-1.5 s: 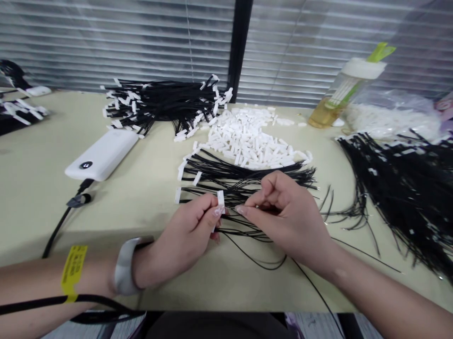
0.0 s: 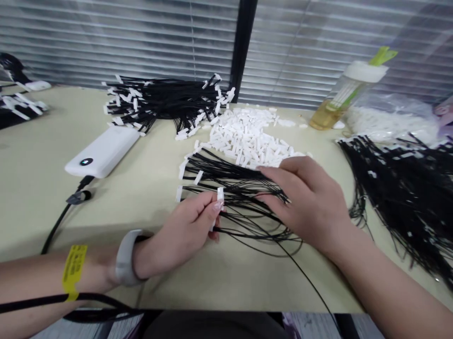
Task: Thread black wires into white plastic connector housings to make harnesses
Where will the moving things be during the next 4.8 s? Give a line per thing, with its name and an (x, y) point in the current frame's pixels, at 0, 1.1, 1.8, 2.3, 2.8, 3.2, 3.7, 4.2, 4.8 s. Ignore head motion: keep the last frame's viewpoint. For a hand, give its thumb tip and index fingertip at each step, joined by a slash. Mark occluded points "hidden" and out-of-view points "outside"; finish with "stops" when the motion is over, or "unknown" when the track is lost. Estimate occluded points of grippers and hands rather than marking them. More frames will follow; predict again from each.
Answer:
white plastic connector housing: (220, 196) (204, 182) (223, 199) (225, 200) (225, 201) (225, 200) (211, 185) (208, 183) (216, 190)
black wire harness bundle: (258, 221) (249, 204) (258, 208) (259, 209) (260, 209) (261, 209) (254, 202) (254, 200) (251, 223)
left hand: (222, 200)/(219, 219) (210, 186)/(213, 201) (220, 207)/(219, 224) (222, 207)/(218, 225) (223, 209)/(219, 226) (224, 208)/(220, 226) (217, 190)/(216, 207) (214, 187)/(213, 203) (220, 193)/(220, 210)

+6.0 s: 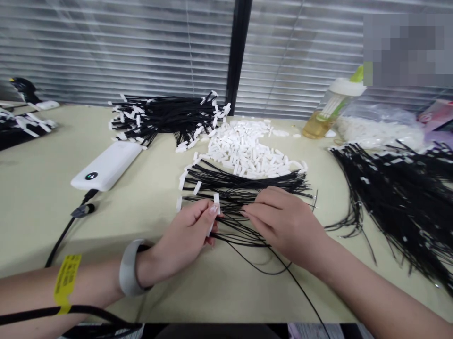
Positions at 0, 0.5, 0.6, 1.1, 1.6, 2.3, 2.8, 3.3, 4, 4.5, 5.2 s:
white plastic connector housing: (217, 201) (217, 201) (217, 201) (216, 200) (219, 206) (205, 180) (213, 175) (210, 177) (225, 187) (227, 187) (223, 183)
black wire harness bundle: (248, 234) (247, 234) (247, 234) (246, 234) (249, 239) (246, 194) (250, 189) (246, 192) (252, 201) (254, 201) (250, 197)
left hand: (220, 203)/(220, 221) (221, 205)/(218, 223) (221, 205)/(218, 223) (220, 204)/(219, 222) (224, 209)/(216, 230) (210, 183)/(212, 197) (216, 177)/(220, 187) (215, 179)/(218, 186) (228, 191)/(230, 202) (231, 192)/(231, 203) (227, 189)/(229, 199)
right hand: (250, 212)/(244, 216) (249, 217)/(244, 221) (248, 218)/(244, 222) (250, 220)/(246, 227) (245, 223)/(246, 233) (279, 170)/(294, 188) (271, 198)/(299, 209) (274, 208)/(288, 222) (256, 221)/(255, 231) (261, 224)/(258, 233) (261, 218)/(260, 229)

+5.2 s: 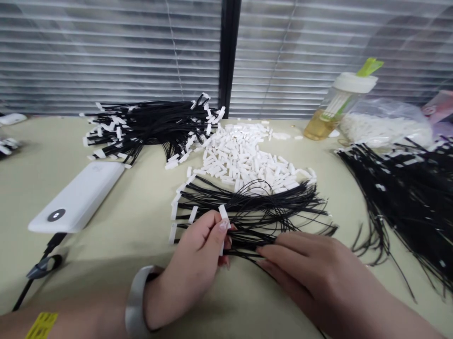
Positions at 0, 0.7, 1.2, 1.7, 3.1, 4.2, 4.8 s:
white plastic connector housing: (224, 214) (231, 223) (222, 214) (228, 219) (238, 232) (209, 204) (207, 203)
black wire harness bundle: (258, 231) (266, 233) (260, 232) (270, 247) (266, 274) (254, 224) (253, 223)
left hand: (229, 222)/(233, 234) (234, 233)/(233, 252) (226, 221)/(232, 235) (229, 226)/(234, 241) (236, 240)/(235, 259) (215, 205)/(221, 214) (213, 204)/(219, 214)
right hand: (276, 260)/(274, 274) (262, 267)/(256, 279) (304, 253)/(291, 245) unknown

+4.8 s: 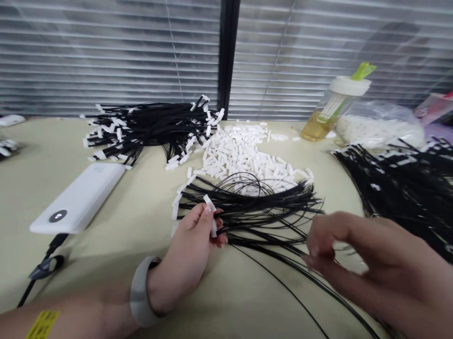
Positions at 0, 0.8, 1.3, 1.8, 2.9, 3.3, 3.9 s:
white plastic connector housing: (209, 203) (206, 203) (229, 218) (229, 216) (232, 220) (233, 221) (238, 226)
black wire harness bundle: (253, 222) (253, 215) (264, 256) (263, 254) (265, 256) (265, 258) (268, 273)
left hand: (215, 204)/(220, 214) (213, 202)/(218, 214) (232, 223)/(235, 240) (231, 220)/(235, 238) (235, 226)/(238, 245) (235, 227)/(237, 245) (239, 232)/(237, 252)
right hand: (312, 266)/(314, 266) (404, 164)/(385, 174) (276, 236)/(277, 248) (275, 240)/(276, 249) (274, 233)/(278, 250) (272, 238)/(278, 256) (258, 249)/(258, 262)

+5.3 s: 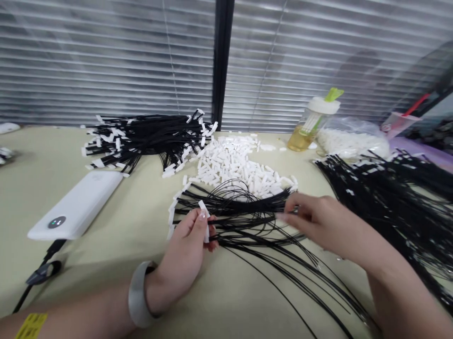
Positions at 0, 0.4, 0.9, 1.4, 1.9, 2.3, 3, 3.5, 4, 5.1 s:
white plastic connector housing: (203, 208) (204, 209) (217, 218) (226, 229) (227, 229) (228, 231) stops
black wire harness bundle: (246, 221) (248, 220) (252, 247) (255, 266) (255, 267) (256, 269) (251, 276) stops
left hand: (206, 211)/(213, 219) (206, 212)/(214, 220) (221, 224)/(225, 238) (225, 236)/(226, 252) (228, 237)/(228, 255) (229, 238)/(229, 256) (229, 237)/(225, 259) (229, 240)/(223, 259) (229, 235)/(225, 256) (230, 236)/(222, 257)
right hand: (283, 221)/(289, 223) (311, 188)/(312, 186) (272, 225)/(273, 227) (251, 241)/(257, 256) (253, 243)/(261, 260) (252, 240)/(255, 253) (243, 252)/(245, 263) (253, 250)/(246, 256) (246, 246)/(248, 256) (247, 245)/(246, 256)

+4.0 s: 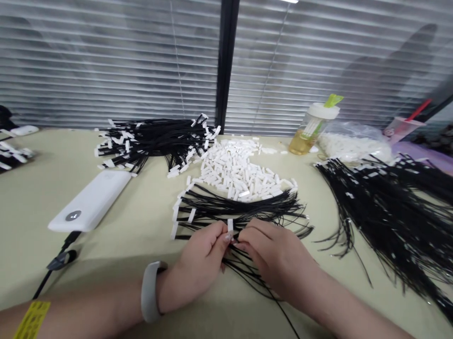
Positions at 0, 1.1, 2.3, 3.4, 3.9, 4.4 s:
white plastic connector housing: (230, 226) (231, 227) outside hidden hidden hidden
black wire harness bundle: (249, 267) (248, 270) (108, 185) (158, 157) hidden hidden
left hand: (229, 231)/(225, 251) (230, 232)/(222, 251) outside (149, 169)/(148, 159) unknown
right hand: (244, 242)/(247, 251) (246, 241)/(244, 252) (250, 113)/(243, 100) (246, 196)/(236, 174) (280, 259)/(269, 219) (282, 234)/(256, 221)

